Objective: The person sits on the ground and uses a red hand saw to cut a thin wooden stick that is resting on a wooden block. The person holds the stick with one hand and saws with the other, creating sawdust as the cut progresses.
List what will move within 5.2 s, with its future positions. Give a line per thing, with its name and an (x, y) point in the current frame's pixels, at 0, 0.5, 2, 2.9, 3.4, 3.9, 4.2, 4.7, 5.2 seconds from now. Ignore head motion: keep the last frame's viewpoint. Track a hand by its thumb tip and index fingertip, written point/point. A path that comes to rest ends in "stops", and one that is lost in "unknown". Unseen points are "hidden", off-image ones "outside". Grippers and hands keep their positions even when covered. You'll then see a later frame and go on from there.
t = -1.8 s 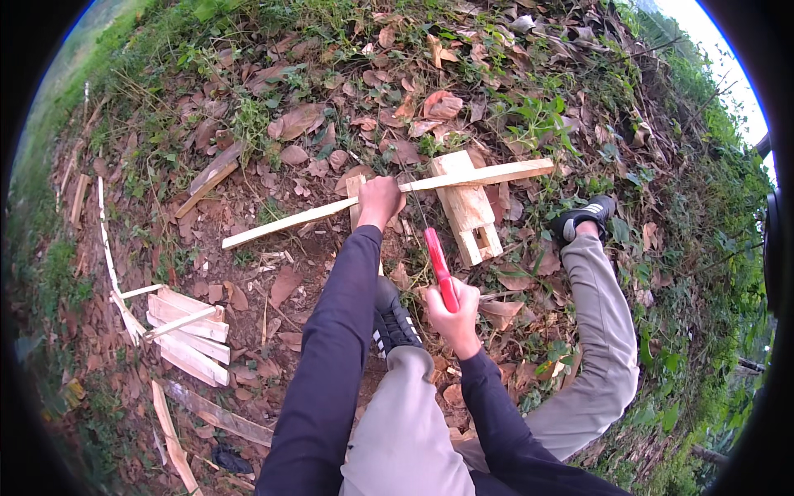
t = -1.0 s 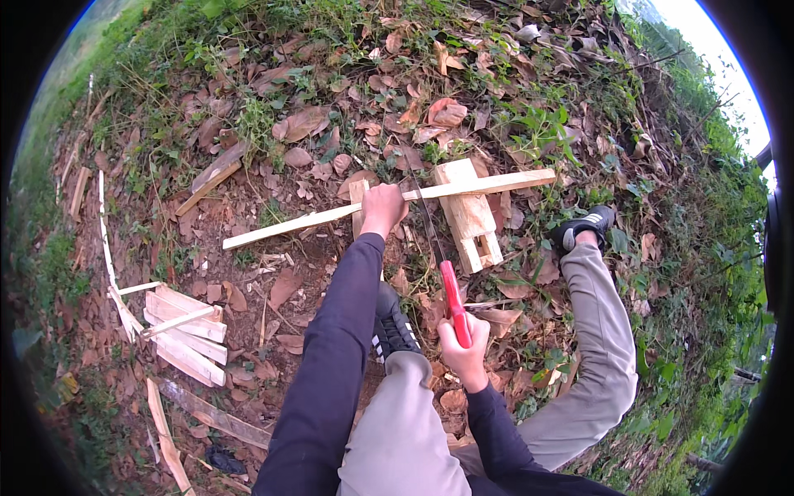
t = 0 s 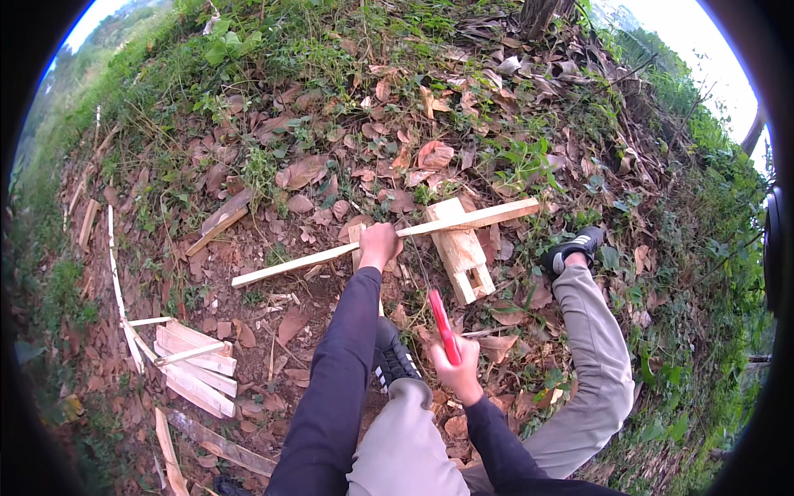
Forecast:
red-handled hand saw: (434, 295) (439, 296) (440, 290) (449, 297) (469, 253) (488, 255) (547, 241) (447, 268) (435, 263)
right hand: (438, 344)/(445, 353) (439, 336)/(445, 345) (439, 334)/(445, 343) (455, 354)/(462, 365) (458, 321)/(478, 332) (489, 313)/(489, 322) (552, 343)/(539, 353) (446, 325)/(461, 340) (437, 309)/(447, 322)

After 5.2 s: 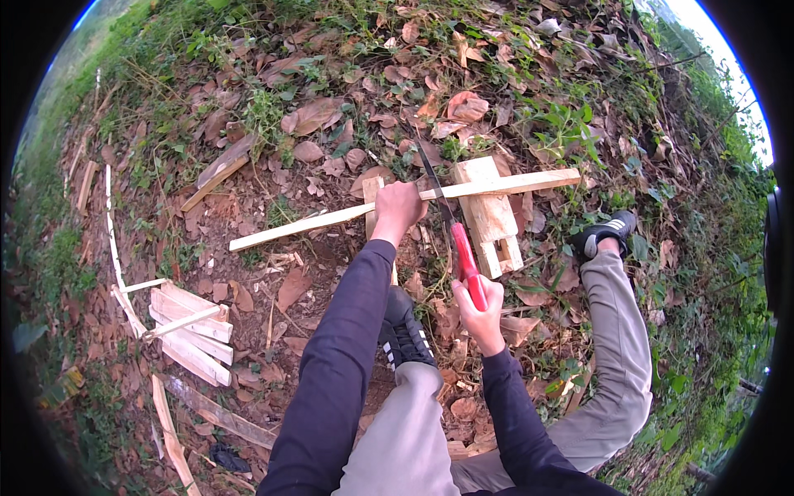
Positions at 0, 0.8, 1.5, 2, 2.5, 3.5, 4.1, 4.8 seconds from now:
red-handled hand saw: (457, 228) (452, 232) (458, 266) (457, 229) (456, 252) (458, 247) (452, 230) (454, 238)
right hand: (456, 282)/(466, 298) (453, 291)/(464, 307) (456, 319)/(462, 330) (462, 292)/(469, 306) (459, 311)/(468, 326) (459, 314)/(466, 326) (454, 297)/(464, 311) (450, 295)/(460, 310)

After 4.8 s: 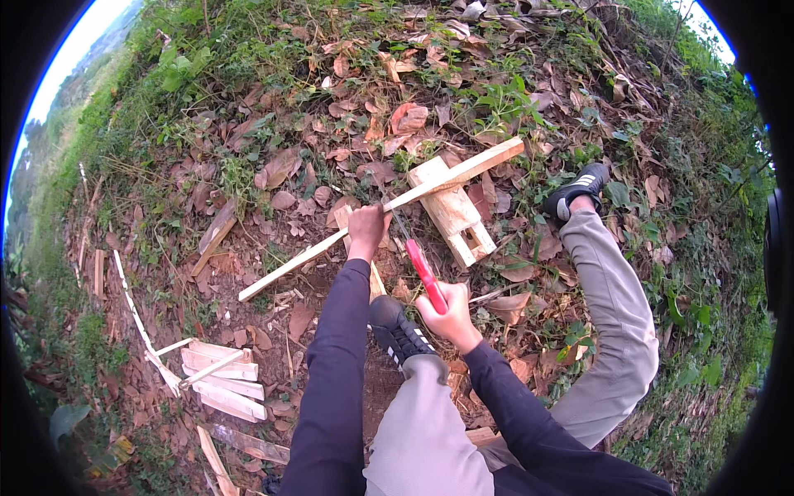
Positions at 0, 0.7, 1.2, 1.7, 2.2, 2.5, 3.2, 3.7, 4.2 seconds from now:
red-handled hand saw: (412, 246) (429, 267) (421, 256) (414, 242) (422, 244) (415, 243) (434, 275) (436, 290) (439, 283)
left hand: (388, 215)/(379, 216) (382, 217)/(373, 217) (385, 215)/(373, 214) (381, 225)/(366, 226) (382, 225)/(371, 225) (383, 226)/(372, 226) (373, 224)/(364, 221) (387, 236)/(374, 229) (397, 217)/(380, 215)
right hand: (422, 296)/(436, 307) (437, 318)/(450, 329) (435, 306)/(449, 317) (432, 294)/(445, 305) (441, 300)/(454, 310) (435, 298)/(448, 308) (450, 330)/(462, 337) (452, 349)/(455, 353) (450, 335)/(462, 343)

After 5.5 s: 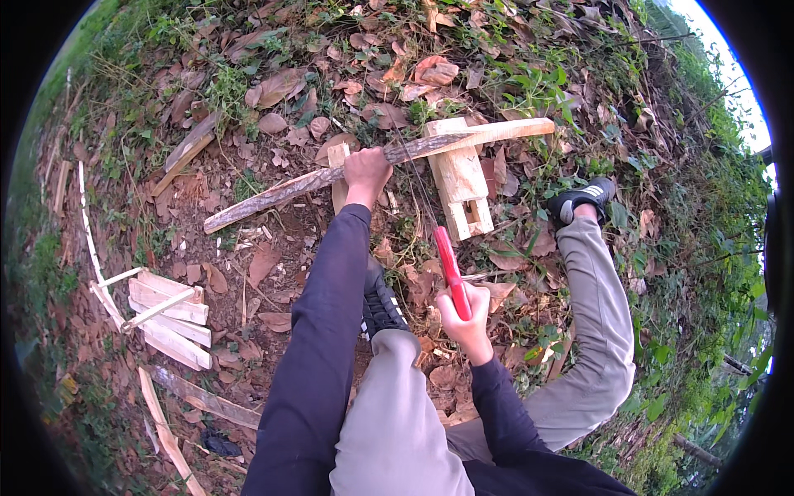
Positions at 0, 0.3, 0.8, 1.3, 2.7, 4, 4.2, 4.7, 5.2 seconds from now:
red-handled hand saw: (439, 231) (435, 230) (428, 187) (418, 210) (428, 182) (435, 233) (433, 228) (415, 223) (423, 209)
right hand: (441, 282)/(447, 294) (431, 279)/(437, 291) (428, 248)/(434, 264) (415, 261)/(424, 274) (425, 249)/(430, 261) (430, 281)/(435, 294) (431, 286)/(438, 299) (418, 291)/(426, 302) (427, 269)/(438, 282)

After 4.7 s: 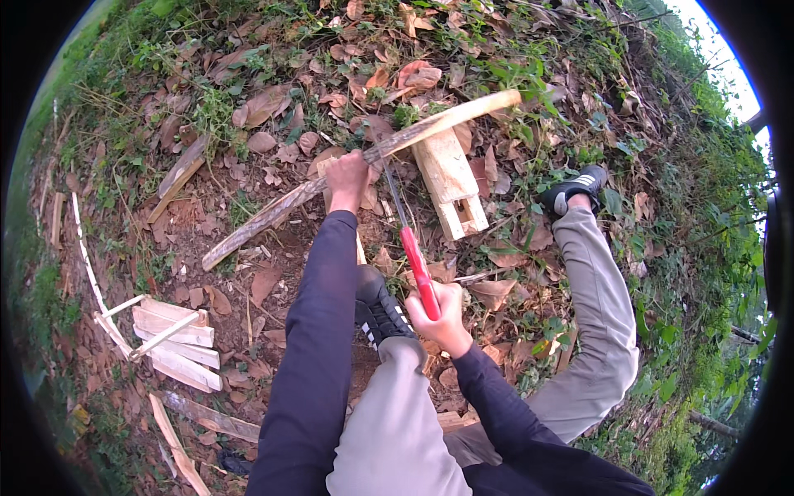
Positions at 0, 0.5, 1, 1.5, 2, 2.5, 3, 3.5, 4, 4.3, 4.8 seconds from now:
red-handled hand saw: (406, 231) (412, 216) (410, 232) (419, 213) (424, 217) (409, 223) (414, 232) (442, 232) (447, 224) (456, 244) (452, 239)
long thin wooden stick with bark on one side: (361, 161) (371, 178) (365, 180) (357, 175) (363, 168) (363, 168) (375, 179) (389, 174) (394, 175) stops
left hand: (366, 163)/(357, 163) (374, 176)/(366, 177) (375, 193)/(363, 170) (272, 251)/(264, 235) (176, 336)/(164, 318) (291, 182)/(277, 176) (367, 169)/(353, 186) (386, 161)/(372, 177) (389, 154)/(378, 166) stops
right hand: (416, 297)/(425, 308) (422, 275)/(435, 286) (418, 281)/(426, 288) (415, 264)/(434, 262) (411, 247)/(426, 254) (408, 278)/(428, 279) (426, 290)/(435, 296) (445, 283)/(455, 291) (448, 285)/(463, 290) (460, 297)/(468, 307) (458, 296)/(466, 308)

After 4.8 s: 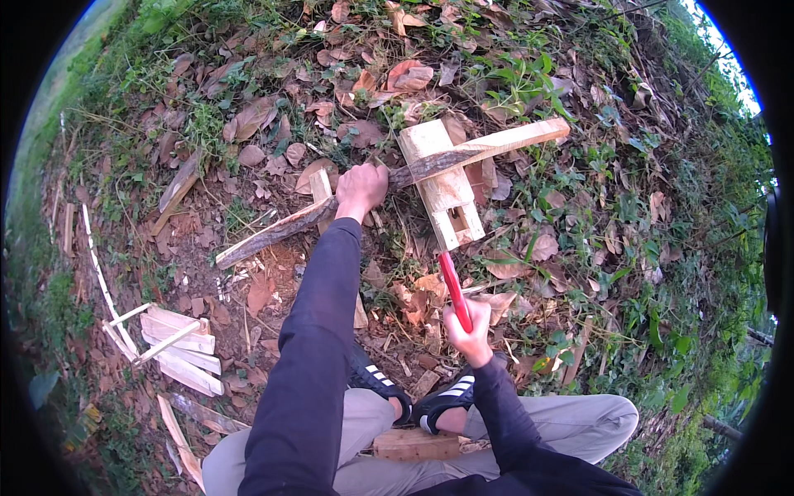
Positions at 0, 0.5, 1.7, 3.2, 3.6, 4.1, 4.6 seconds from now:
red-handled hand saw: (444, 253) (449, 268) (440, 250) (455, 265) (436, 230) (451, 266) (439, 219)
long thin wooden stick with bark on one side: (390, 181) (388, 180) (387, 174) (385, 165) (385, 167) (383, 167) (390, 165)
left hand: (379, 166)/(370, 179) (377, 164)/(368, 177) (375, 159)/(367, 173) (381, 148)/(375, 163) stops
right hand: (450, 313)/(458, 326) (449, 324)/(455, 334) (446, 316)/(451, 322) (458, 326)/(464, 337) (449, 301)/(455, 309) (453, 314)/(458, 324) (446, 287)/(449, 296)

